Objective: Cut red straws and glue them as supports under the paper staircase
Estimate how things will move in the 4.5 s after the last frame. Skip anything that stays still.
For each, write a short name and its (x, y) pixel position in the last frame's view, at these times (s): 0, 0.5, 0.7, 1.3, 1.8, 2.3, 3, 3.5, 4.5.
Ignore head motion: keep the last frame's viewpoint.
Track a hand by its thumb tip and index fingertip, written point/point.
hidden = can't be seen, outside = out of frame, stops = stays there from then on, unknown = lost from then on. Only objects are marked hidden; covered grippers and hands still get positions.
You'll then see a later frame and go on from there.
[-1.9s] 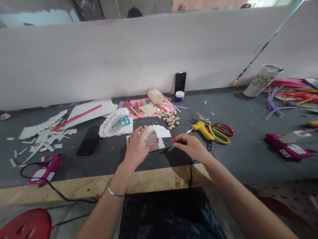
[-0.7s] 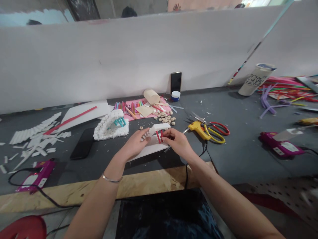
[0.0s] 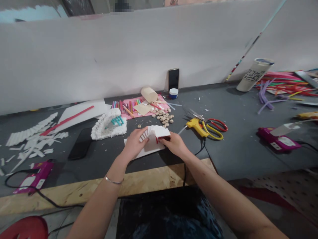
short red straw piece: (163, 138) (164, 139) (164, 139) (163, 138) (161, 132) (161, 132) (162, 131) (161, 135) hidden
left hand: (147, 138)/(147, 128) (147, 138)/(147, 128) (147, 138)/(147, 128) (150, 136)/(159, 125) (152, 132)/(154, 120) (151, 132)/(150, 121) (151, 131)/(153, 120) (149, 134)/(155, 125) (148, 137)/(155, 128)

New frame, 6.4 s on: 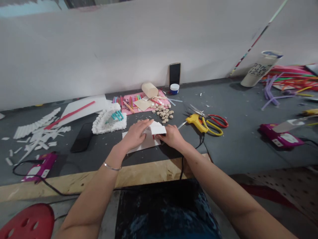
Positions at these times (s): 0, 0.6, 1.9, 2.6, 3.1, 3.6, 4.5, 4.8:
white paper staircase on card base: (150, 136) (150, 136) (149, 136) (142, 138) (142, 138) (142, 138) (146, 135) (145, 132)
left hand: (144, 133)/(153, 121) (144, 134)/(153, 122) (142, 137)/(144, 122) (115, 150)/(116, 141) (111, 146)/(112, 142) (113, 146)/(115, 144) (141, 147)/(142, 146) (141, 144)/(142, 144)

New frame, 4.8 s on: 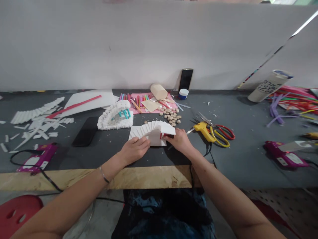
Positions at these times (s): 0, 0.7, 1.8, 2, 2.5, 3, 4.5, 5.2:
white paper staircase on card base: (152, 133) (154, 124) (155, 124) (155, 124) (155, 124) (155, 124) (156, 122) (157, 126)
short red straw piece: hidden (168, 124) (168, 125) (168, 125) (168, 125) (168, 125) (168, 125) (174, 136)
left hand: (148, 146)/(149, 146) (149, 134)/(151, 134) (148, 134)/(151, 133) (148, 134)/(151, 133) (149, 133)/(150, 134) (148, 135)/(150, 134) (151, 134)/(152, 133) (151, 139)/(154, 139)
right hand: (165, 137)/(167, 137) (167, 128)/(169, 130) (167, 127)/(166, 129) (167, 128)/(166, 129) (167, 128)/(166, 130) (168, 128)/(167, 130) (169, 127)/(168, 130) (176, 140)/(175, 142)

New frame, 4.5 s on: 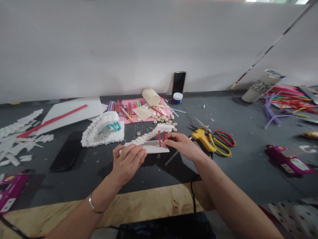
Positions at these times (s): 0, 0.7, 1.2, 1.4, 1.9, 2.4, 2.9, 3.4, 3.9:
white paper staircase on card base: (150, 139) (151, 142) (149, 149) stops
short red straw piece: (164, 137) (172, 151) (166, 173) (159, 180) (159, 168) (166, 170) (168, 175) stops
scissors with yellow and red handles: (215, 137) (215, 137) (215, 137) (215, 137) (227, 135) (204, 188) (198, 192) (198, 196) (198, 196)
left hand: (145, 152)/(146, 152) (145, 157)/(149, 156) (167, 171)/(169, 171) (160, 169)/(162, 175) (161, 167)/(159, 170) (168, 172)/(165, 172) (171, 180)/(168, 179) (172, 180)/(171, 181) (175, 182)/(174, 182)
right hand: (165, 141)/(164, 143) (175, 156)/(173, 159) (172, 177)/(173, 176) (219, 140)/(219, 138) (225, 141)/(229, 130) (195, 209)/(197, 180) (189, 205)/(194, 184) (188, 210)/(191, 191) (186, 216)/(193, 193)

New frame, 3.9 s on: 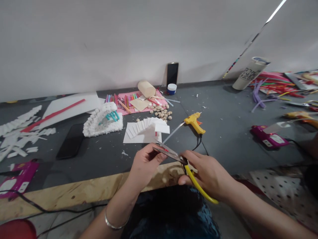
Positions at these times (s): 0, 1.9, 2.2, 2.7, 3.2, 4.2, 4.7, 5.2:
white paper staircase on card base: (144, 130) (144, 130) (144, 130) (144, 130) (147, 128) (150, 119) (152, 121) (153, 122)
short red straw piece: (162, 149) (160, 150) (164, 148) (172, 138) (172, 132) (163, 120) (162, 123) (162, 123)
scissors with yellow and red handles: (187, 165) hidden (199, 123) stops
left hand: (167, 153)/(166, 154) (160, 144)/(160, 148) (164, 145)/(161, 146) (141, 147)/(139, 133) (138, 140)/(137, 129) (133, 133)/(131, 128) (135, 135)/(133, 129) (136, 135)/(134, 129)

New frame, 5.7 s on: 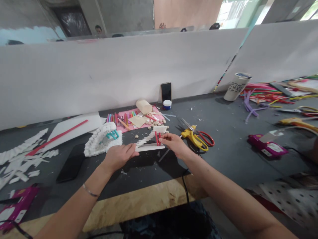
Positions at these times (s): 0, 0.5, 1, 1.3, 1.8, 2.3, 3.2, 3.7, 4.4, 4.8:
white paper staircase on card base: (150, 140) (150, 141) (150, 141) (149, 141) (150, 140) (150, 141) (148, 148) (146, 150) (137, 156) (130, 151)
short red straw piece: (160, 138) (160, 139) (160, 138) (159, 139) (160, 139) (160, 140) (161, 145) hidden hidden hidden
left hand: (137, 153)/(135, 147) (137, 154)/(135, 147) (137, 154)/(135, 147) (137, 154)/(135, 147) (137, 154)/(135, 148) (137, 154)/(135, 147) (141, 164)/(135, 153) (139, 164)/(136, 158) (139, 165)/(137, 163) (135, 168)/(135, 165)
right hand: (159, 139)/(161, 140) (158, 143)/(161, 143) (158, 142)/(161, 141) (158, 142)/(162, 141) (159, 134)/(160, 139) (159, 134)/(160, 139) (161, 147)/(157, 144) (164, 147)/(161, 146) (159, 149)/(159, 148) (159, 151)/(159, 151)

